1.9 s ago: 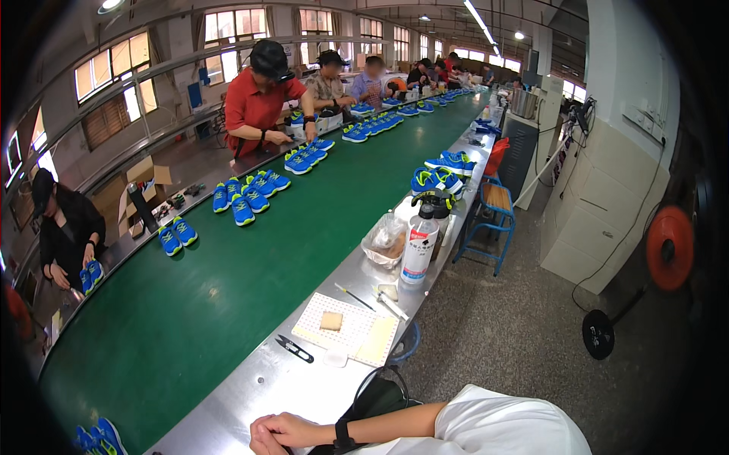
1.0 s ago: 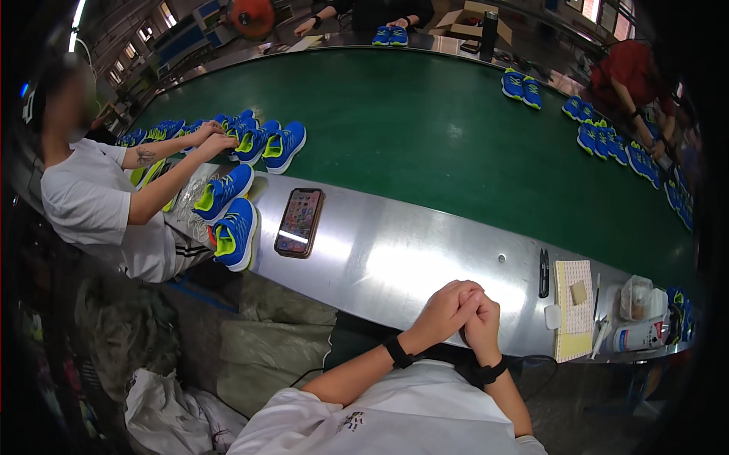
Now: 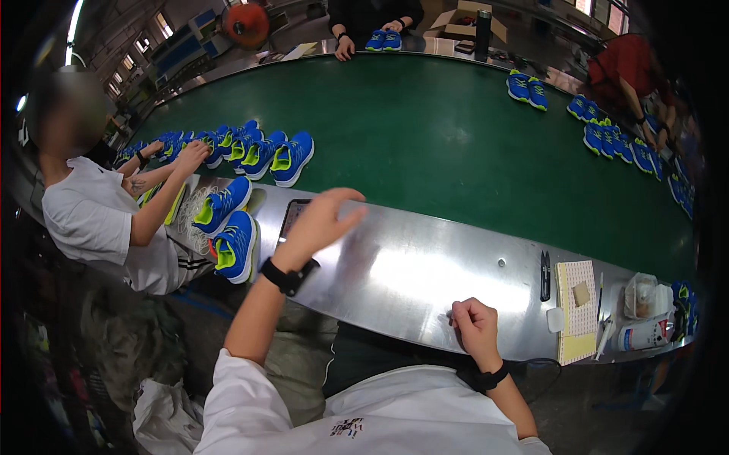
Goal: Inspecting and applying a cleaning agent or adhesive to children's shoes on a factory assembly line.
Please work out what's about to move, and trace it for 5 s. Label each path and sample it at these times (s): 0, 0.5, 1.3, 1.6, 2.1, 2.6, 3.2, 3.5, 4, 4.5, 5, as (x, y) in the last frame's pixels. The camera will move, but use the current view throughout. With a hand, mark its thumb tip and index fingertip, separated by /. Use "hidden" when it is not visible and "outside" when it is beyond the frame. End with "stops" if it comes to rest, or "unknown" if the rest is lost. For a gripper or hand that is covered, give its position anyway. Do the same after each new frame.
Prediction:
blue and lime child's sneaker: (263, 155) (263, 147) (401, 188) (469, 293) (477, 301) (498, 291) (473, 302) (501, 294) (477, 298) (493, 296) (476, 309)
blue and lime child's sneaker: (293, 158) (292, 158) (425, 212) (488, 305) (490, 312) (508, 298) (492, 306) (494, 281) (484, 290) stops
left hand: (360, 211)/(355, 198) (283, 185)/(278, 170) (373, 259)/(374, 233) (417, 321)/(408, 293) (413, 325)/(417, 289) (417, 333)/(428, 301) (407, 284)/(425, 280) (411, 271)/(447, 272) (424, 330)/(427, 285) (437, 333)/(443, 295) (435, 335)/(438, 321)
right hand: (452, 304)/(451, 316) (446, 303)/(448, 317) (456, 309)/(467, 300) (479, 331)/(506, 304) (483, 335)/(485, 307) (493, 341)/(521, 301) (516, 301)/(492, 290) (520, 284)/(490, 273) (505, 305)/(507, 286) (496, 305)/(496, 281) (575, 288)/(588, 288)

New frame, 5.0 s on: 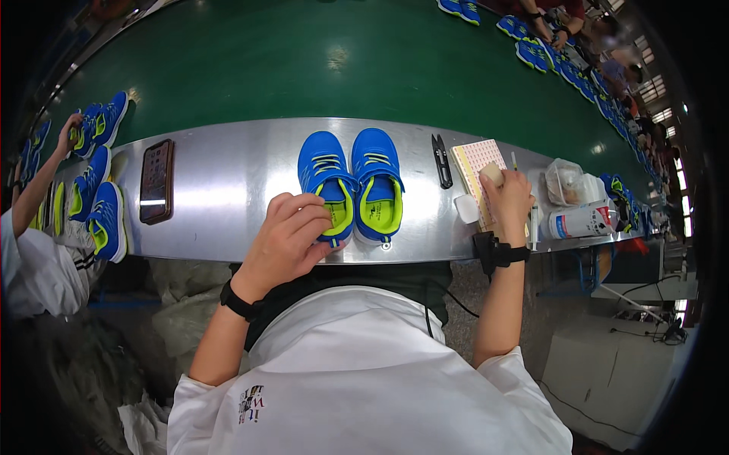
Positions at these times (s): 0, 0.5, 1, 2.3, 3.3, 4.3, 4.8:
blue and lime child's sneaker: (326, 182) (322, 338) (327, 339) (338, 305) (342, 174) (487, 11) (487, 11)
blue and lime child's sneaker: (377, 185) (377, 185) (377, 185) (377, 185) (376, 234) (471, 7) (471, 7)
blue and lime child's sneaker: hidden hidden hidden hidden (102, 115) (102, 115) (129, 110)
blue and lime child's sneaker: (111, 119) (111, 119) (111, 119) (111, 119) (111, 119) (111, 119) (155, 101)
tan rubber cleaning block: (492, 174) (368, 369) (372, 388) (495, 220) (512, 196) stops
left hand: (330, 245)/(326, 227) (322, 330)/(315, 350) (329, 330)/(318, 357) (322, 383)/(291, 347) (313, 243)/(299, 208) (229, 178)/(225, 163) (157, 135)/(141, 121)
right hand: (488, 176)/(504, 175) (365, 384)/(348, 361) (379, 387)/(369, 376) (481, 226)/(493, 207) (382, 215)/(375, 203) (441, 251)/(442, 198) (436, 268)/(437, 247)

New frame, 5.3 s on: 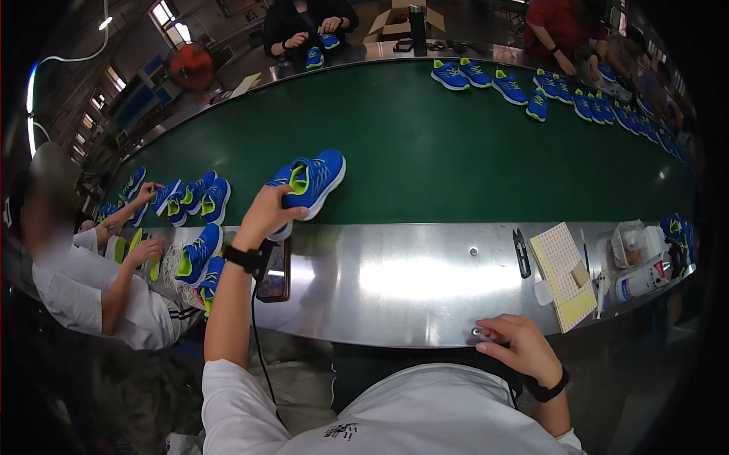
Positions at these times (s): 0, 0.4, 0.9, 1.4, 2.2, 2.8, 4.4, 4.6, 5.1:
blue and lime child's sneaker: (285, 185) (428, 284) (410, 287) (403, 293) (396, 276) (483, 82) stops
blue and lime child's sneaker: (316, 182) (464, 267) (455, 290) (465, 285) (446, 275) (458, 74) stops
left hand: (302, 218)/(290, 198) (401, 321)/(389, 294) (390, 315)/(401, 299) (407, 325)/(375, 302) (379, 285)/(409, 278) (388, 291)/(389, 280) (316, 235)/(312, 227) (262, 214)/(248, 204) (254, 216)/(242, 202)
right hand: (480, 343)/(481, 320) (464, 302)/(483, 276) (468, 314)/(464, 284) (475, 329)/(491, 291) (486, 271)/(454, 268) (482, 281)/(481, 258) (482, 341)/(479, 319) (492, 335)/(491, 323) (493, 341)/(492, 332)

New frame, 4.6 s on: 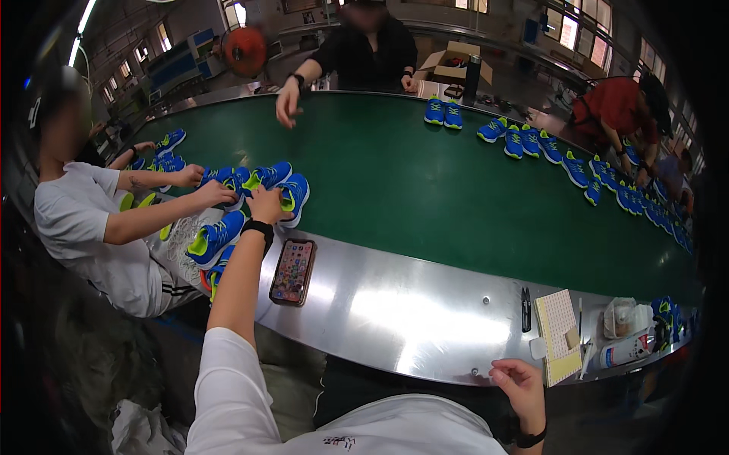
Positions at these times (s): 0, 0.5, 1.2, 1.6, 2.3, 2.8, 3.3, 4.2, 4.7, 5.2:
blue and lime child's sneaker: (269, 176) (271, 181) (442, 352) (437, 345) (435, 332) (433, 332) (423, 317) (413, 351) (415, 335) (443, 295)
blue and lime child's sneaker: (293, 199) (292, 189) (461, 327) (470, 349) (473, 338) (473, 338) (464, 322) (468, 355) (454, 328) (434, 345)
left hand: (296, 216)/(284, 201) (284, 215)/(276, 197) (411, 365)/(401, 335) (407, 363)/(401, 332) (408, 359)/(413, 331) (420, 356)/(419, 319) (400, 319)/(427, 319) (414, 359)/(411, 320) (414, 349)/(408, 326) (370, 318)/(370, 313)
right hand: (492, 378)/(493, 369) (490, 385)/(490, 377) (465, 353)/(481, 326) (474, 378)/(490, 346) (478, 372)/(479, 340) (481, 362)/(501, 325) (499, 324)/(472, 316) (508, 362)/(501, 322) (470, 345)/(476, 316) (460, 326)/(462, 315)

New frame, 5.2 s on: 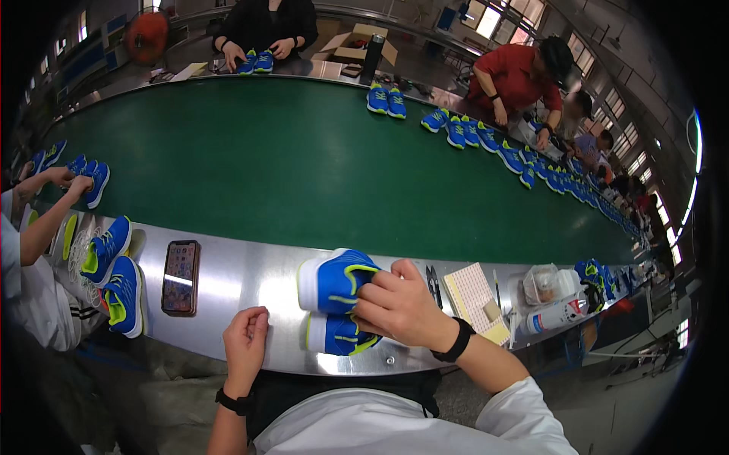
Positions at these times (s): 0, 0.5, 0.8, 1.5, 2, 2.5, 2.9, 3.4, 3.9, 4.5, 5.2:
blue and lime child's sneaker: (339, 281) (379, 101) (375, 123) (375, 123) (375, 123) (383, 125) (400, 109) stops
blue and lime child's sneaker: (342, 333) (347, 95) (327, 94) (327, 94) (327, 94) (327, 94) (330, 101) (373, 115) (379, 103) stops
left hand: (265, 317)/(264, 312) (269, 317)/(269, 318) (272, 319)/(271, 321) (274, 317)/(273, 319) (270, 323)/(268, 326) (269, 340)/(269, 342) (264, 348)/(265, 346) (262, 347)/(260, 342) (264, 340)/(262, 341) (276, 324)/(273, 328) (265, 317)/(263, 322)
right hand: (359, 316)/(357, 304) (406, 22)/(415, 25) (358, 130)/(357, 120) outside/(270, 434) (364, 153)/(369, 160) (376, 126)/(384, 132) (323, 113)/(326, 99) (346, 76)/(354, 79) (355, 69)/(350, 67) (432, 395)/(425, 381) (380, 331)/(376, 330)

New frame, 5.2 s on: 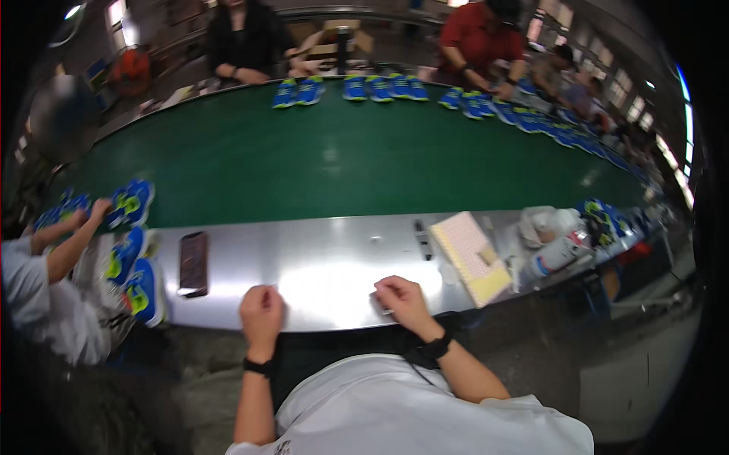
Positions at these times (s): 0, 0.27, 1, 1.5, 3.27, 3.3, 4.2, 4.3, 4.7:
left hand: (270, 290)/(269, 295) (253, 289)/(253, 292) (260, 286)/(251, 288) (260, 286)/(252, 288) (264, 287)/(258, 288) (264, 287)/(257, 288) (292, 289)/(290, 293) stops
right hand: (376, 289)/(373, 289) (361, 291)/(360, 293) (358, 300)/(356, 301) (356, 300)/(357, 301) (361, 299)/(361, 297) (361, 299)/(361, 298) (389, 296)/(390, 296) stops

